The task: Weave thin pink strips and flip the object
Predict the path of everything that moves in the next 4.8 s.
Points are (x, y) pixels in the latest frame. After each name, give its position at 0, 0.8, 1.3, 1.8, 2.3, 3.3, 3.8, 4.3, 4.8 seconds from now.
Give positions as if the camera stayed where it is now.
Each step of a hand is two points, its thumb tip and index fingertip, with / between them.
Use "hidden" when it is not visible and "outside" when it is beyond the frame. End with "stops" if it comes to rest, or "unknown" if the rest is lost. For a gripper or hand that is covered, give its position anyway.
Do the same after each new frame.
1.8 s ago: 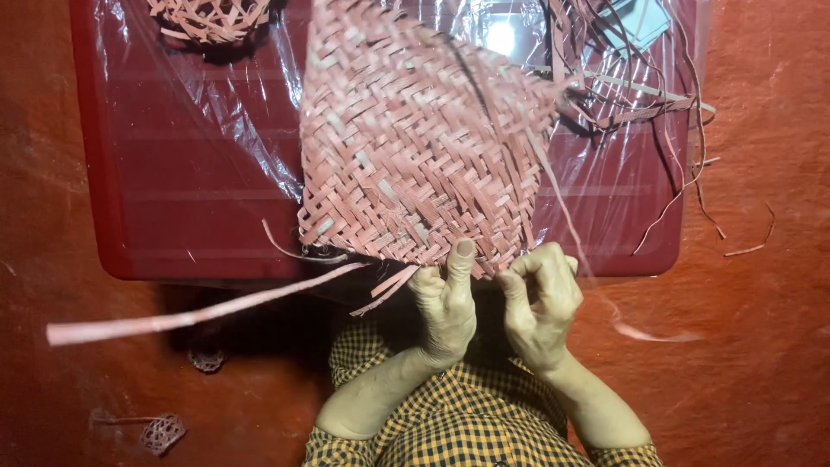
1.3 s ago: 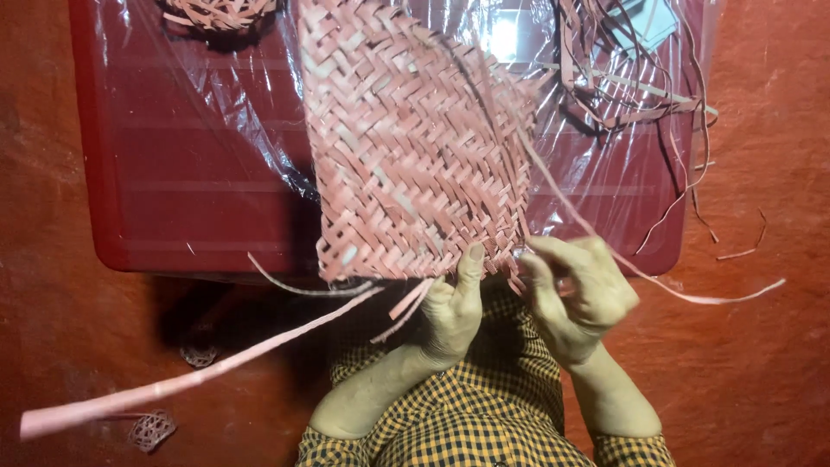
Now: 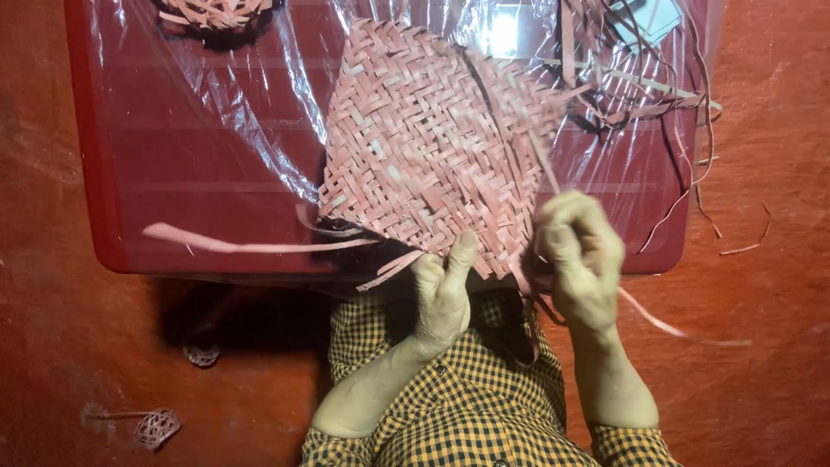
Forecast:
pink woven strip basket: (437, 149) (442, 144) (436, 149) (420, 157) (447, 141) (489, 115) (484, 123) stops
left hand: (467, 251)/(470, 276) (464, 242)/(459, 274) (474, 251)/(485, 256) (487, 254)/(492, 249) (481, 235)/(483, 219) (470, 238)/(445, 226) (460, 237)/(444, 223) (468, 216)/(467, 202) (460, 216)/(472, 227)
right hand: (552, 223)/(544, 240) (505, 274)/(516, 288) (507, 256)/(519, 272) (506, 241)/(506, 238) (512, 252)/(517, 259) (487, 237)/(488, 246) (498, 244)/(502, 256) (503, 235)/(496, 256) (504, 239)/(502, 248)

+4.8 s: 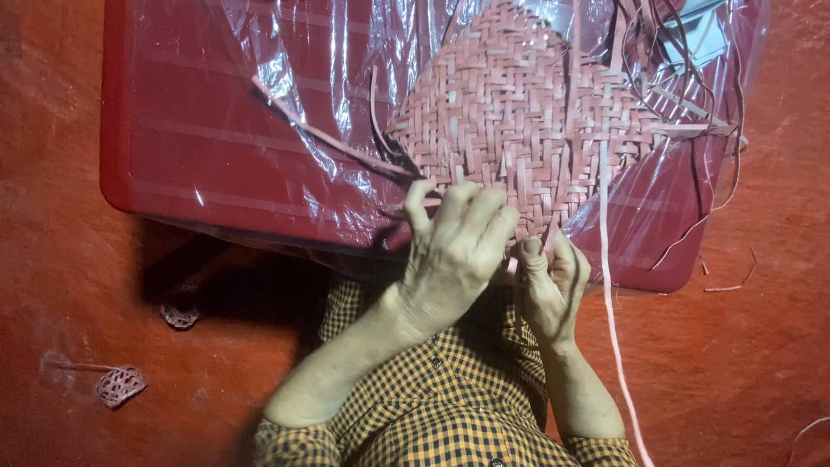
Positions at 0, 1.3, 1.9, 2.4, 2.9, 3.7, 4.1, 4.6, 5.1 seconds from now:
pink woven strip basket: (525, 123) (472, 144) (478, 142) (491, 137) (520, 150) (508, 314) (475, 323) (469, 331) (473, 334)
left hand: (494, 211)/(506, 223) (506, 252)/(506, 252) (505, 256)/(501, 241) (495, 203)/(519, 190) (515, 290)/(569, 175) (491, 241)/(524, 202) (476, 216)/(492, 214) (492, 233)/(486, 238) (485, 248)/(482, 245)
right hand: (528, 241)/(521, 250) (518, 250)/(506, 260) (504, 267)/(505, 278) (538, 241)/(534, 297) (569, 247)/(533, 268) (584, 233)/(590, 203) (529, 238)/(527, 247) (503, 247)/(508, 225) (520, 236)/(512, 241)

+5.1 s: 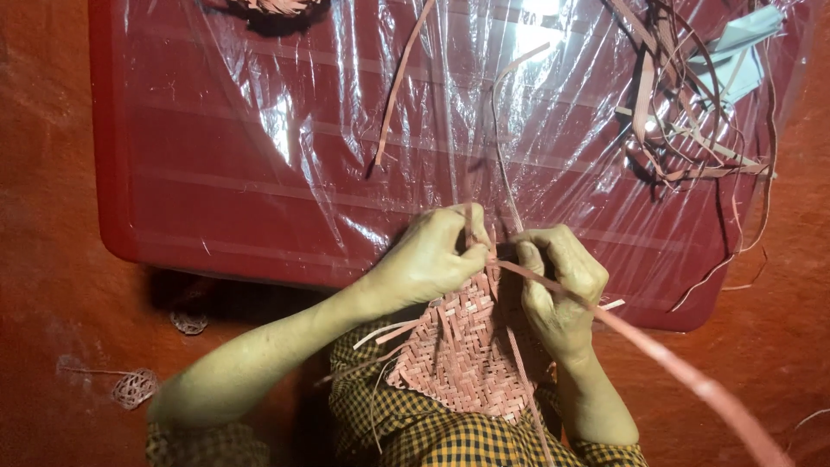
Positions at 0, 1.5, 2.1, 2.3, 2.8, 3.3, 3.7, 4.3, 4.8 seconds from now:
left hand: (486, 247)/(483, 245) (485, 248)/(484, 249) (506, 252)/(491, 240) (503, 244)/(490, 236) (505, 246)/(473, 253) (480, 257)/(482, 214) (490, 228)/(480, 250) (492, 228)/(484, 249) (486, 233)/(480, 251)
right hand: (523, 238)/(514, 243) (492, 223)/(494, 223) (504, 222)/(508, 219) (500, 236)/(503, 227) (471, 296)/(478, 258) (541, 250)/(530, 262) (529, 274)/(520, 279) (497, 246)/(500, 256) (489, 287)/(503, 234)

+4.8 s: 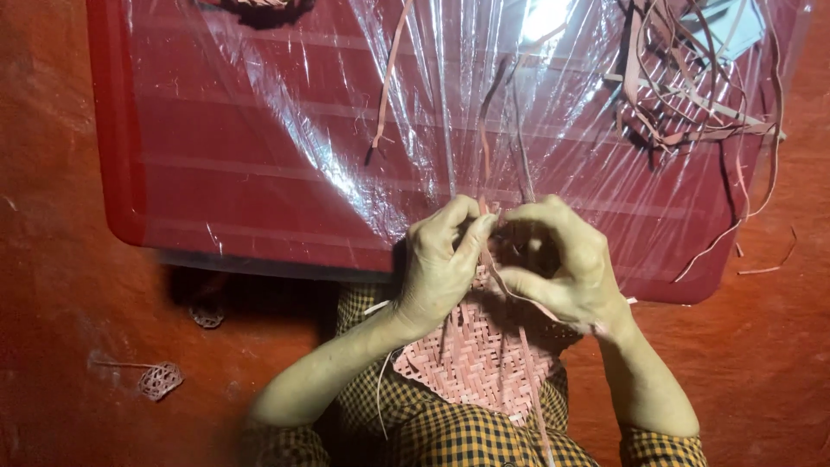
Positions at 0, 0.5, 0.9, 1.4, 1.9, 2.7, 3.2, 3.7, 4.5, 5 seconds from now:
pink woven strip basket: (485, 335) (494, 328) (495, 324) stops
left hand: (486, 220)/(481, 238) (490, 217)/(486, 237) (496, 244)/(494, 230) (492, 242)/(487, 224) (491, 240)/(485, 222) (490, 249)/(489, 228) (491, 256)/(499, 231) (498, 261)/(499, 224) stops
right hand: (491, 273)/(503, 220) (529, 223)/(523, 217) (532, 219)/(527, 218) (619, 215)/(795, 213) (599, 210)/(574, 205) (619, 188)/(625, 167) (554, 211)/(545, 192) (525, 206)/(524, 190) (512, 229)/(511, 221) (515, 234)/(511, 226)

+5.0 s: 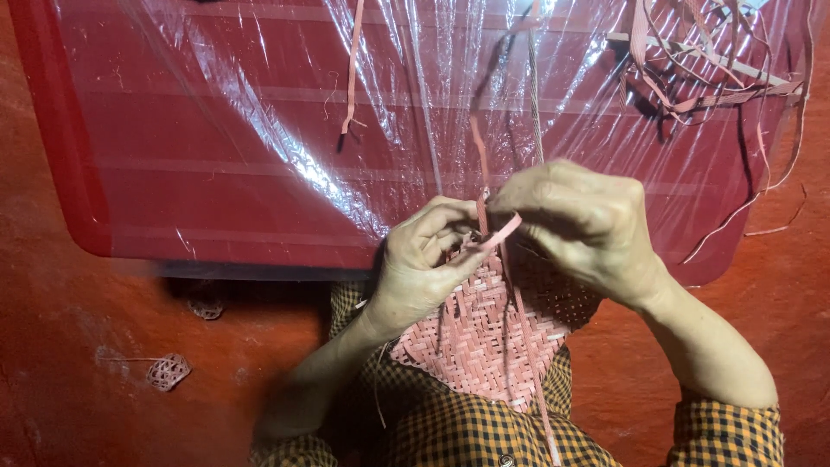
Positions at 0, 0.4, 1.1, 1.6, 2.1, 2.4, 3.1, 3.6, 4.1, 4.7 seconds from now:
left hand: (487, 252)/(485, 215) (491, 254)/(492, 219) (496, 255)/(493, 220) (494, 255)/(493, 220) (501, 251)/(493, 234) (494, 255)/(480, 209) (496, 244)/(484, 216) (482, 242)/(480, 217) (481, 232)/(471, 209) (487, 227)/(482, 200)
right hand: (502, 225)/(498, 216) (495, 206)/(498, 198) (504, 210)/(517, 203) (527, 200)/(511, 231) (491, 237)/(517, 244) (494, 210)/(501, 225) (489, 225)/(498, 235) (488, 257)/(490, 250) (485, 324)/(495, 323) (490, 347)/(501, 355)

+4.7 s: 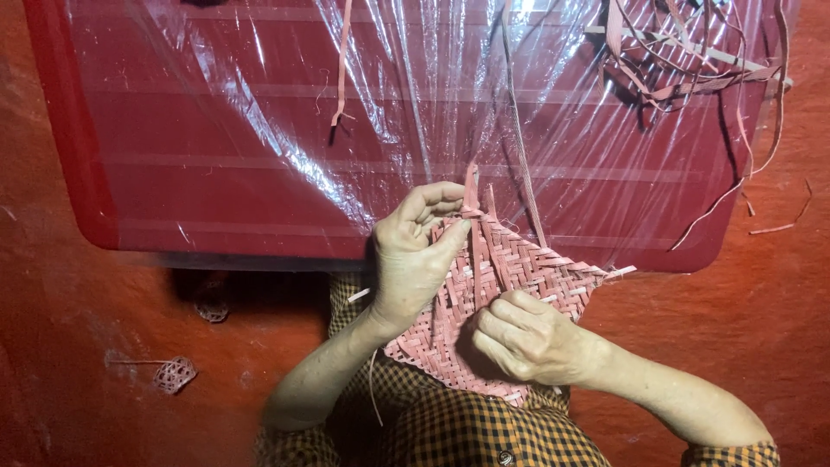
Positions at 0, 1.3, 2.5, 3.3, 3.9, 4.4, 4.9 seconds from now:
pink woven strip basket: (488, 304) (474, 312) (466, 318) (463, 322) (455, 331) stops
left hand: (471, 216)/(465, 190) (437, 171)/(443, 184) (468, 215)/(472, 224) (481, 243)/(468, 232) (466, 259)/(470, 243) (483, 274)/(447, 217) (451, 236)/(450, 253)
right hand: (476, 333)/(488, 341) (502, 324)/(498, 322) (497, 328)/(497, 325) (548, 318)/(529, 304) (451, 229)/(459, 216) (470, 229)/(476, 231) (488, 209)/(479, 198)

